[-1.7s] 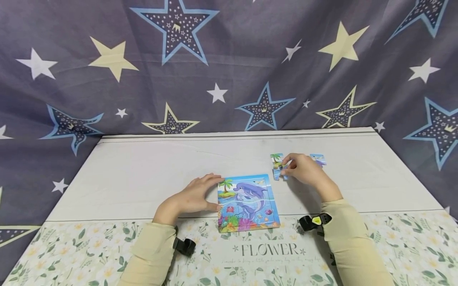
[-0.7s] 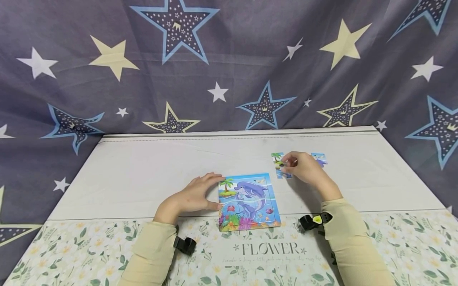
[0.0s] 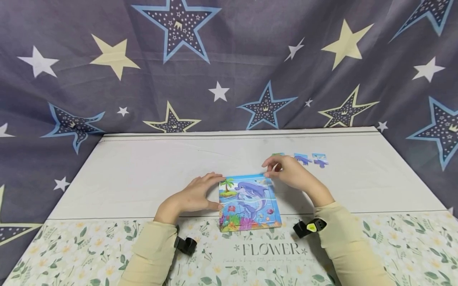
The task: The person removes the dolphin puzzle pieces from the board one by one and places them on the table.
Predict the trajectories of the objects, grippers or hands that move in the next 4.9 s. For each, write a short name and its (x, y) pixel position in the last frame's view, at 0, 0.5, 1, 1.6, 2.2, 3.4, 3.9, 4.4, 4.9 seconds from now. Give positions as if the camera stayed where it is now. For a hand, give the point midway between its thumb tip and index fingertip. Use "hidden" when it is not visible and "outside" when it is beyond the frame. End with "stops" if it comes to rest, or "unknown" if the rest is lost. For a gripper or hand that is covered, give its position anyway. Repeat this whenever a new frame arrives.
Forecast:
puzzle piece with dolphin belly: (249, 200) (249, 200) (249, 200) (249, 200) (247, 198) (246, 195) (249, 195) (257, 191) (268, 186)
right hand: (259, 171) (248, 182) (241, 191) (239, 195) (239, 196) (238, 193) (240, 189) (250, 183) (263, 176)

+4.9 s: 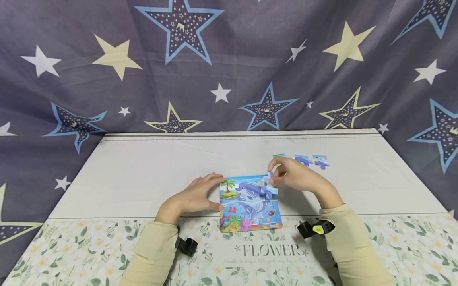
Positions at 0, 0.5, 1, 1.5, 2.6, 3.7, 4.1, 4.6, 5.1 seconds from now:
puzzle piece with dolphin belly: (269, 187) (283, 177) (292, 174) (300, 172) stops
right hand: (264, 177) (279, 169) (288, 164) (295, 161) (299, 165) (290, 162) (279, 164) (263, 174) (258, 183)

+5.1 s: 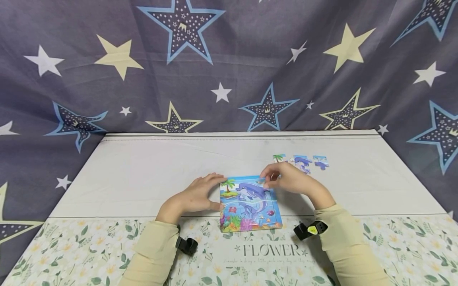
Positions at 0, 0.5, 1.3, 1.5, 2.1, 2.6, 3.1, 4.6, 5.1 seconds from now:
blue puzzle piece with dolphin tail: (268, 201) (268, 201) (268, 201) (266, 199) (263, 198) (262, 198) (262, 198) (265, 199) (271, 190)
right hand: (258, 183) (254, 192) (255, 199) (255, 199) (255, 199) (255, 199) (255, 199) (255, 196) (264, 185)

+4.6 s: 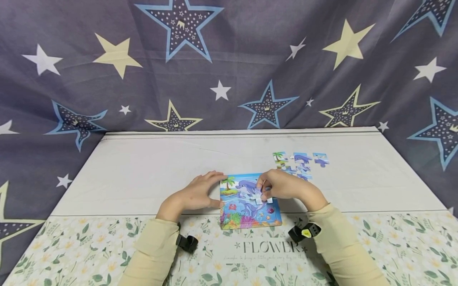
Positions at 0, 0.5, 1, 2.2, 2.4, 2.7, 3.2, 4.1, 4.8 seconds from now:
blue puzzle piece with dolphin tail: (264, 197) (271, 187) (288, 174) (311, 168) (315, 168) (319, 168) (324, 169) (323, 171) (323, 173)
right hand: (255, 193) (263, 183) (280, 172) (302, 165) (305, 165) (311, 165) (317, 166) (318, 169) (316, 164)

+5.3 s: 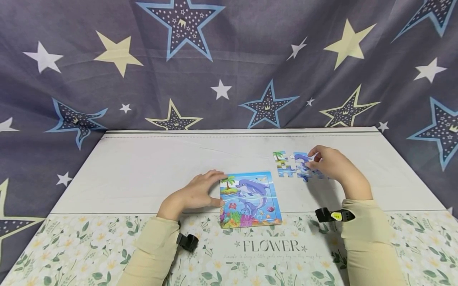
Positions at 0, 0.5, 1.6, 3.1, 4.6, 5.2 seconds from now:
right hand: (302, 160) (287, 163) (259, 175) (230, 206) (228, 209) (227, 206)

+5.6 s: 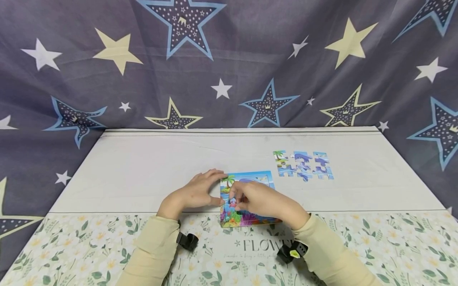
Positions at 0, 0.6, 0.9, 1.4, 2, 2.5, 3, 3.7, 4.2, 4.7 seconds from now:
corner puzzle piece with coral and red fish: (233, 209) (236, 206) (243, 204) (252, 198) (263, 192) (272, 187) (280, 182) (286, 179) (288, 182) (289, 184)
right hand: (228, 203) (232, 200) (236, 196) (245, 190) (257, 182) (266, 177) (274, 173) (281, 169) (282, 173) (283, 176)

